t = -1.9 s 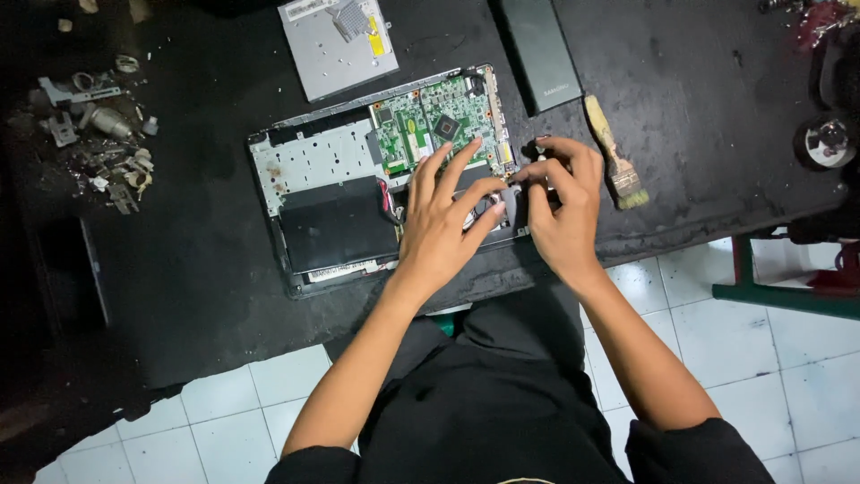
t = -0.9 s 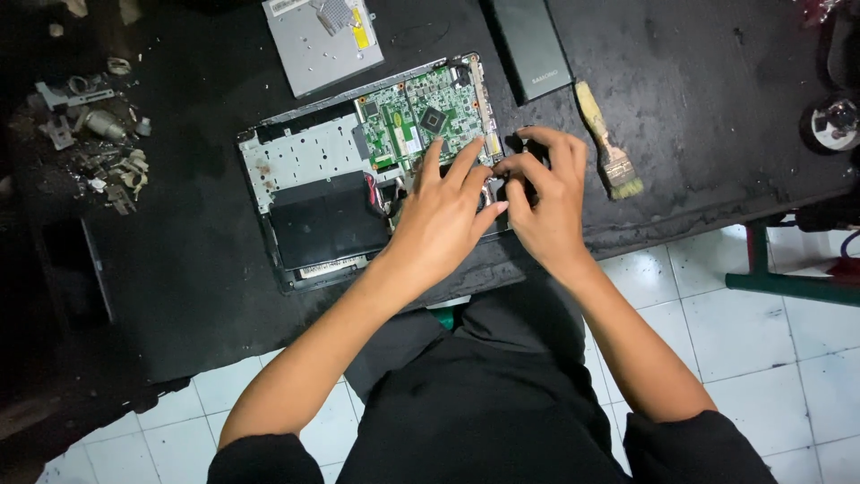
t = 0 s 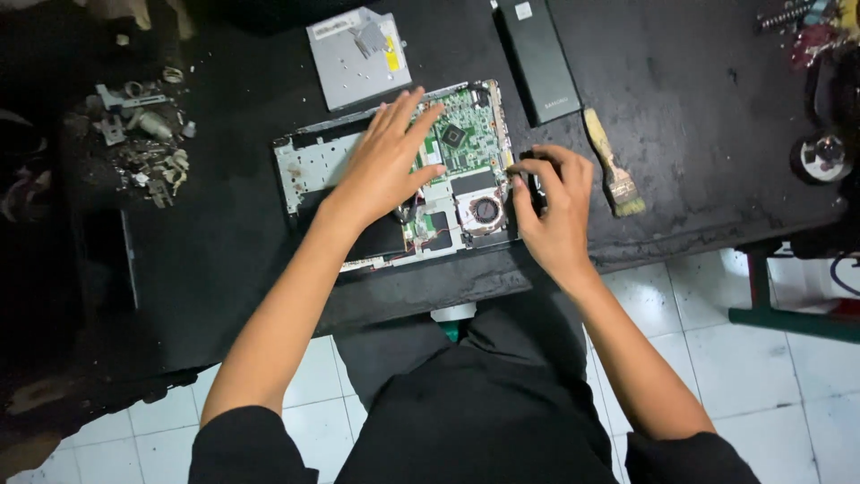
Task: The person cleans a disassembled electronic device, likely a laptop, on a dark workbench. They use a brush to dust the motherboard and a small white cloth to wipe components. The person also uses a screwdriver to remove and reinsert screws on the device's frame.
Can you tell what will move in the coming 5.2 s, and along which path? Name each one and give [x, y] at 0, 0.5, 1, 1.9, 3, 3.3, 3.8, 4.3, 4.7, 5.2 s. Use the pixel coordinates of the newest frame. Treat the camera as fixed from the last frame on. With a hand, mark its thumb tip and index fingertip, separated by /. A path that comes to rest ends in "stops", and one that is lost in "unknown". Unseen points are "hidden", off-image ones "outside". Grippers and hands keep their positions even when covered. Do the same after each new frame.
green laptop motherboard: [450, 134] [447, 132] [452, 128] [453, 120] [453, 120] [453, 120] [453, 129] [452, 127] [452, 126] [457, 114]
left hand: [440, 170]/[442, 110] [443, 184]/[447, 114] [444, 175]/[450, 119] [495, 213]/[497, 184] [493, 198]/[493, 189] [475, 171]/[484, 153] [450, 172]/[452, 100] [449, 171]/[456, 93] [452, 170]/[456, 104] [446, 153]/[452, 106]
right hand: [519, 177]/[515, 171] [517, 177]/[513, 172] [528, 188]/[513, 175] [538, 185]/[512, 185] [537, 180]/[512, 185] [541, 185]/[512, 183] stops

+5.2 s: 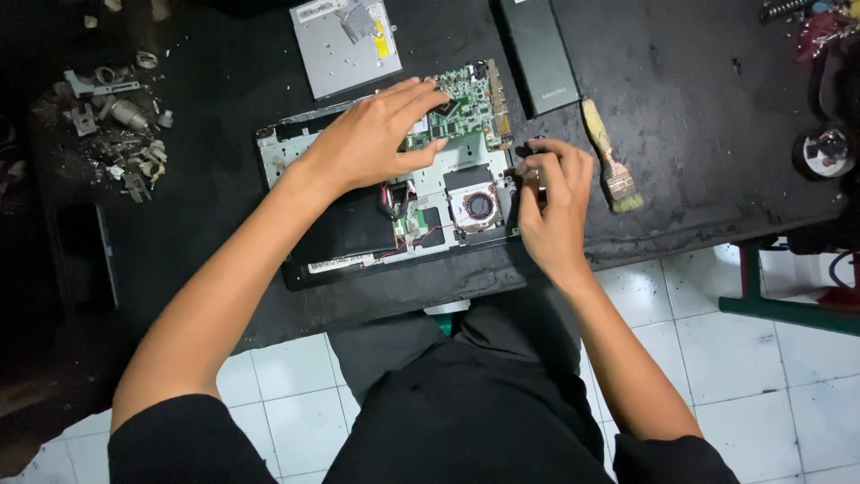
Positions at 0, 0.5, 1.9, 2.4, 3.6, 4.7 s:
green laptop motherboard: [450, 110] [446, 64] [427, 154] [415, 145] stops
wooden-handled paintbrush: [610, 157] [610, 157] [603, 152] [609, 136] [416, 103] [408, 107]
left hand: [439, 149]/[445, 99] [430, 68]/[433, 60] [415, 169]/[382, 132] [403, 155]/[364, 135] [355, 133]/[366, 106] [356, 132]/[364, 103]
right hand: [537, 186]/[523, 177] [532, 185]/[518, 178] [592, 146]/[618, 155] [599, 135]/[618, 151] [421, 93]/[415, 103] [416, 96]/[411, 105]

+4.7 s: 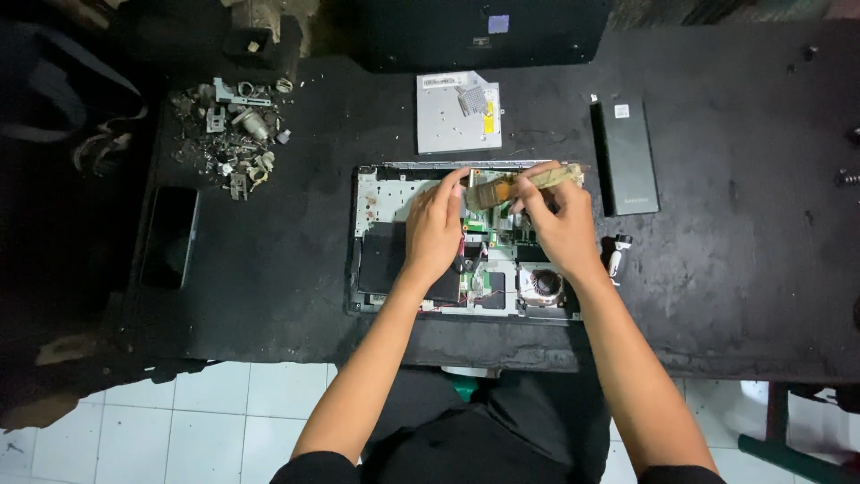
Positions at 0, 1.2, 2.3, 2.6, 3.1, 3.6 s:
wooden-handled paintbrush: [519, 186] [539, 183] [556, 173] [562, 167] [581, 225] [634, 167]
left hand: [456, 191]/[469, 168] [470, 191]/[469, 170] [475, 196]/[470, 174] [474, 195]/[470, 174] [474, 195]/[485, 177] [479, 197]/[486, 179]
right hand: [525, 177]/[516, 182] [541, 173]/[530, 183] [548, 187]/[555, 177] [554, 185]/[560, 178] [579, 216]/[587, 218] [626, 172]/[628, 173]

